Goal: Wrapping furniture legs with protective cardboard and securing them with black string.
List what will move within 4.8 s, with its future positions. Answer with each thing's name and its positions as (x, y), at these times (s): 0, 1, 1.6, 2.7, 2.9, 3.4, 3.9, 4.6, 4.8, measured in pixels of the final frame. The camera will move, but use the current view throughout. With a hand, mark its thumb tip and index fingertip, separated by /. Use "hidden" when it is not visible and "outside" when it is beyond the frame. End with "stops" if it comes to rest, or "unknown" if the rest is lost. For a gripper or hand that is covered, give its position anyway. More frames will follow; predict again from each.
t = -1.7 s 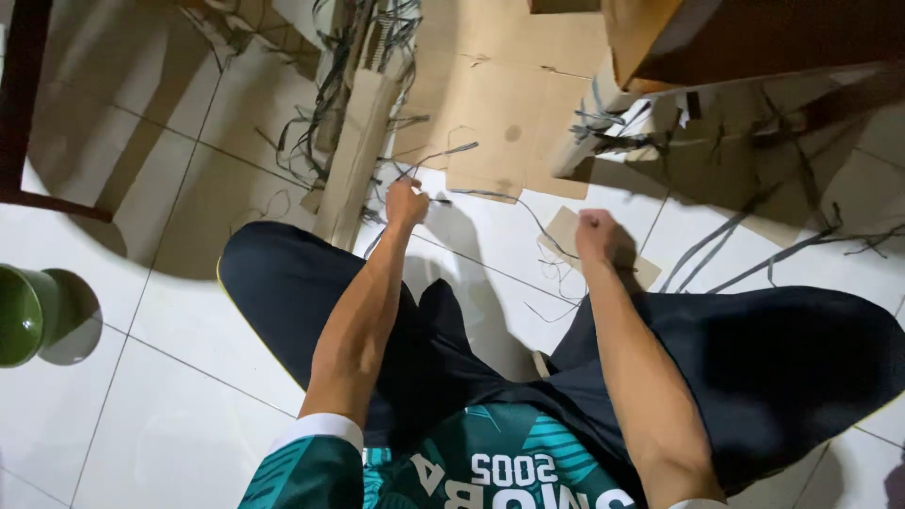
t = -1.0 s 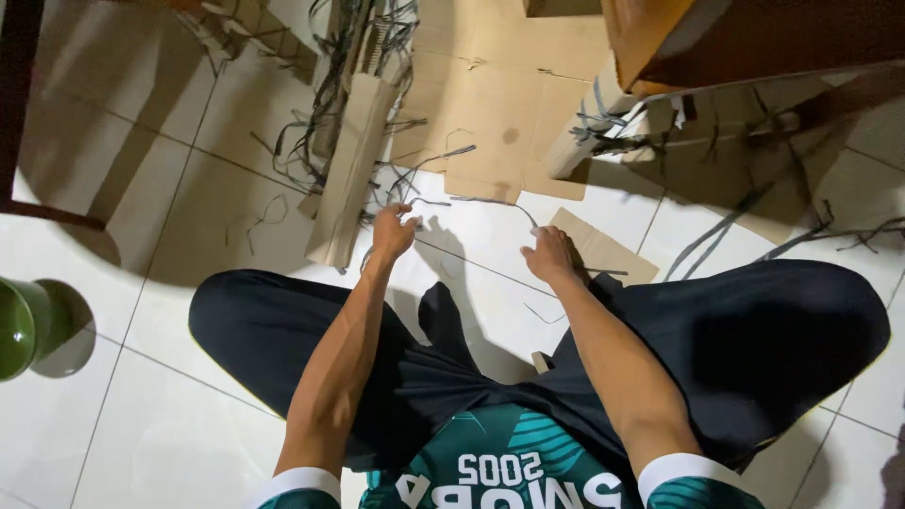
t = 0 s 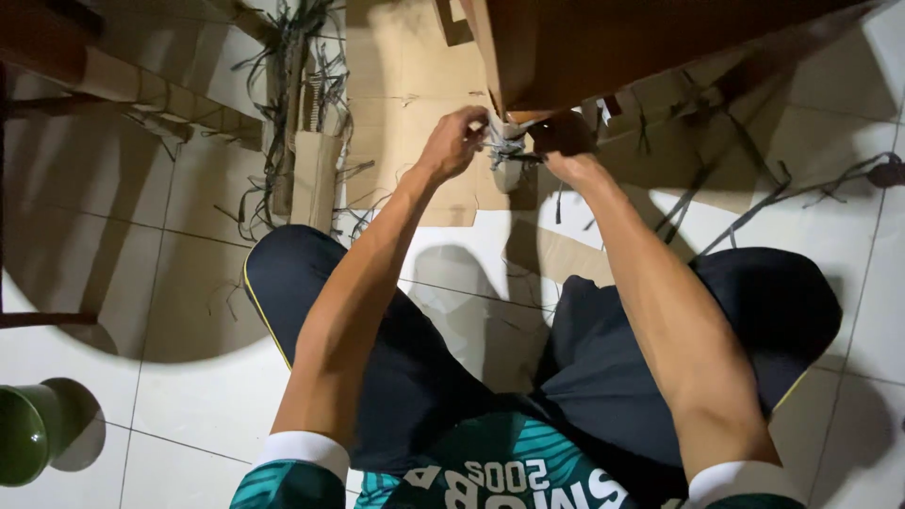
black string: (509, 141) (499, 186) (496, 205) (504, 195) (503, 207) (502, 199) (490, 211) (496, 216) (498, 198)
left hand: (480, 134)/(492, 116) (474, 188)/(468, 188) (489, 242)/(486, 237) (483, 169)/(489, 176) (492, 186)/(488, 194) (474, 183)/(473, 192) (468, 206)/(470, 212) (490, 212)/(491, 225) (464, 190)/(467, 199)
right hand: (539, 134)/(539, 139) (533, 201)/(533, 199) (493, 206)/(491, 208) (540, 173)/(539, 168) (543, 170)/(544, 160) (551, 201)/(558, 199) (507, 222)/(516, 211) (529, 219)/(515, 226) (545, 195)/(535, 193)

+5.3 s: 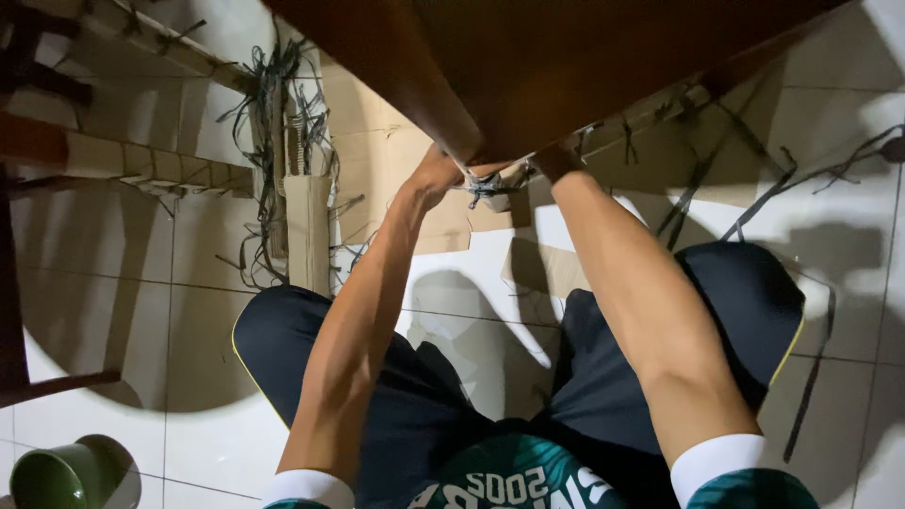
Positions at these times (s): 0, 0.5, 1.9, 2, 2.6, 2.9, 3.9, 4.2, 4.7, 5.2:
black string: (488, 188) (479, 185) (468, 165) (458, 163) (468, 180) (466, 192) (468, 179) stops
left hand: (493, 166)/(479, 143) (455, 184)/(454, 187) (415, 162)/(416, 165) (418, 165)/(422, 171) (460, 193)/(461, 194) (474, 207)/(470, 203) (466, 187)/(460, 176) (463, 190)/(462, 179) (464, 188)/(463, 179) (462, 194)/(459, 195)
right hand: (529, 113)/(525, 111) (531, 181)/(531, 177) (516, 160)/(513, 159) (513, 168)/(509, 170) (483, 183)/(478, 171) (478, 188)/(469, 176) (475, 187)/(480, 182) (473, 189)/(477, 183) (476, 188)/(479, 181) (481, 172)/(477, 170)

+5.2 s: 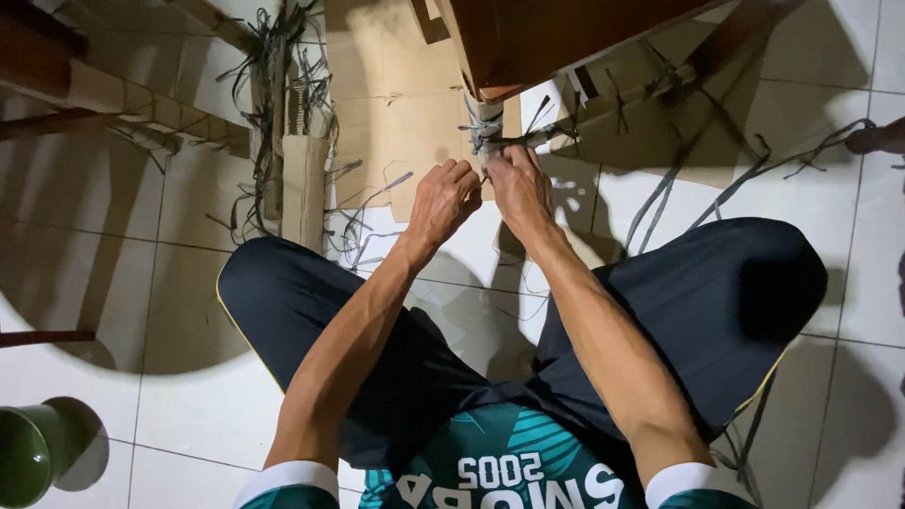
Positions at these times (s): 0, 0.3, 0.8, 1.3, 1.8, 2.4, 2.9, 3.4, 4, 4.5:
left hand: (475, 189)/(471, 189) (476, 188)/(479, 181) (485, 174)/(478, 171) (479, 172)/(483, 176) (453, 155)/(458, 157) (459, 150)/(462, 155) (483, 162)/(476, 165) (484, 166)/(485, 175) (483, 164)/(485, 167) (486, 163)/(481, 164)
right hand: (496, 168)/(492, 166) (500, 171)/(498, 170) (496, 180)/(499, 176) (491, 181)/(491, 177) (523, 172)/(520, 173) (505, 169)/(504, 174) (499, 170)/(496, 175) (490, 181)/(486, 182) (496, 176)/(494, 168) (501, 162)/(495, 167)

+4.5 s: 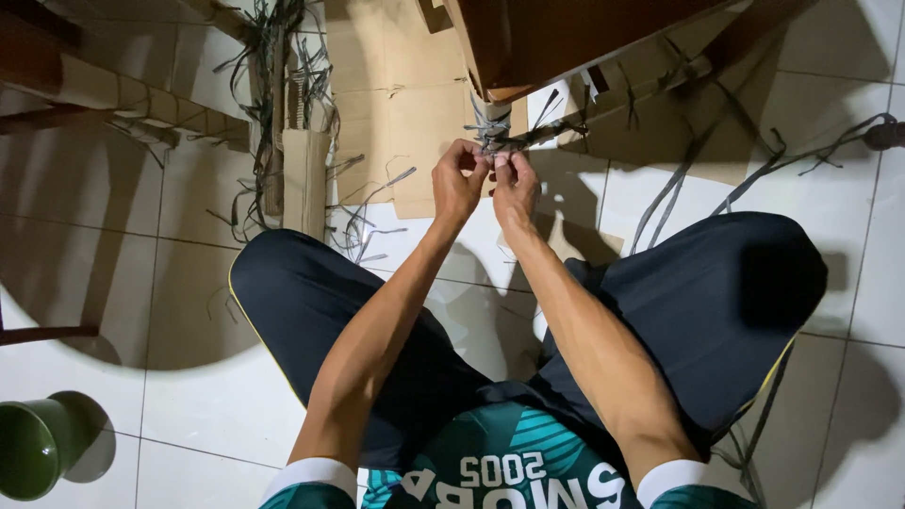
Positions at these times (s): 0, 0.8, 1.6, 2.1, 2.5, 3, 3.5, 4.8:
black string: (368, 240) (368, 240) (368, 240) (368, 240) (368, 240) (368, 240) (356, 272) (558, 217)
left hand: (486, 156)/(480, 156) (475, 158)/(468, 156) (449, 207)/(441, 195) (401, 263)/(378, 252) (389, 284)/(366, 267) (384, 268)/(362, 249) (384, 261)/(368, 255) (505, 267)/(495, 250)
right hand: (501, 155)/(494, 159) (501, 157)/(498, 165) (519, 198)/(516, 204) (501, 235)/(498, 234) (484, 246)/(482, 245) (477, 266)/(475, 266) (481, 272)/(477, 273) (550, 230)/(538, 223)

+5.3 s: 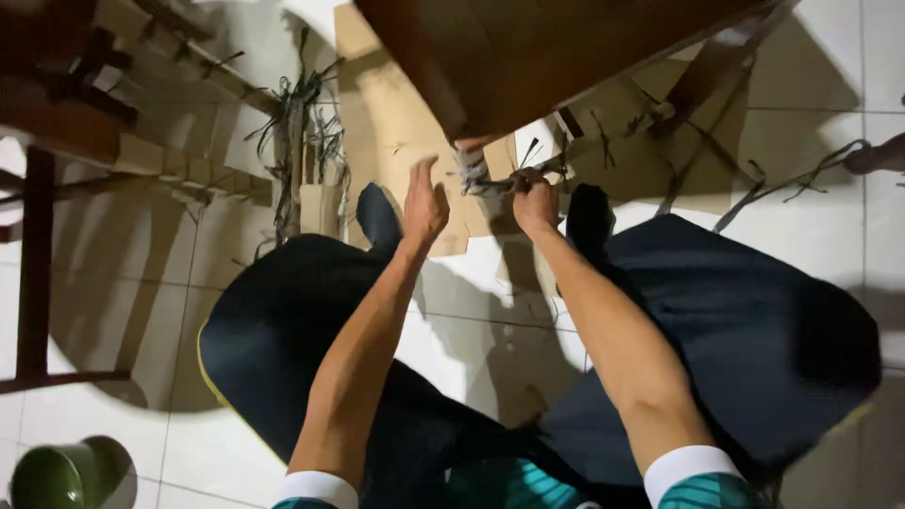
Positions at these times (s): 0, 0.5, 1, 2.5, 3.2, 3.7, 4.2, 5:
black string: (526, 173) (484, 198) (463, 199) (473, 199) (480, 217) (476, 190) stops
left hand: (443, 192)/(438, 164) (454, 198)/(461, 193) (451, 222)/(457, 220) (470, 206)/(474, 194) (478, 198)/(481, 213) (448, 191)/(450, 191) (449, 189)/(454, 193) (472, 192)/(466, 202)
right hand: (523, 180)/(522, 178) (509, 203)/(506, 190) (498, 217)/(500, 213) (482, 216)/(477, 209) (484, 208)/(485, 205) (504, 196)/(506, 199) (493, 199)/(511, 196) (488, 198)/(485, 201)

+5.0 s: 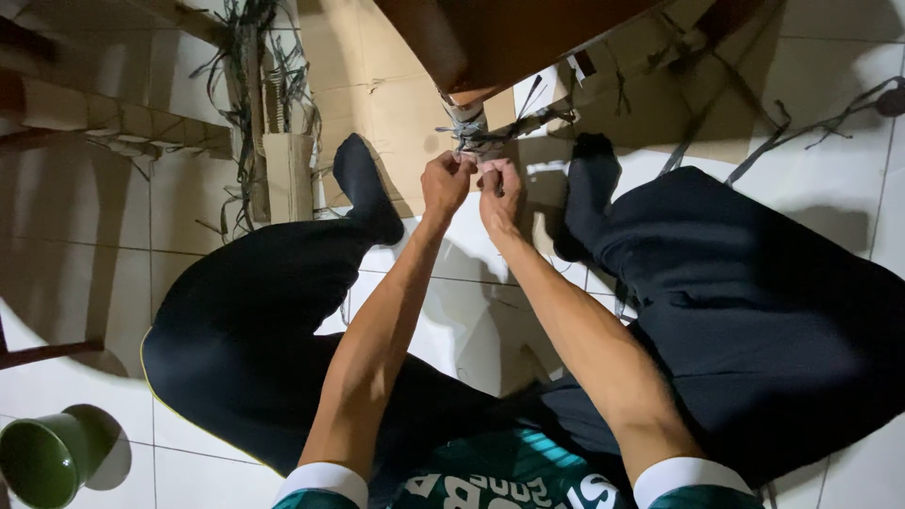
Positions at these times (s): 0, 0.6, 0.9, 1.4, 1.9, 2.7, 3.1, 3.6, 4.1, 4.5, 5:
black string: (477, 161) (477, 170) (473, 173) (471, 170) (469, 164) (469, 163) (468, 165) (470, 164) (470, 165) (472, 171) (441, 155)
left hand: (469, 159)/(463, 170) (471, 164)/(475, 172) (469, 164)/(473, 173) (466, 167)/(469, 170) (469, 165)/(464, 165) (465, 158)/(454, 164) (457, 161)/(452, 165) (457, 164)/(450, 166) (457, 164)/(452, 168) (454, 168)/(451, 171) (452, 224)/(440, 204)
right hand: (487, 165)/(484, 168) (481, 175)/(476, 177) (475, 179)/(468, 186) (479, 168)/(479, 178) (479, 166)/(476, 171) (492, 161)/(483, 171) (494, 160)/(477, 174) (497, 161)/(488, 171) (489, 163)/(489, 170) (507, 169)/(504, 178) (498, 188)/(500, 193)

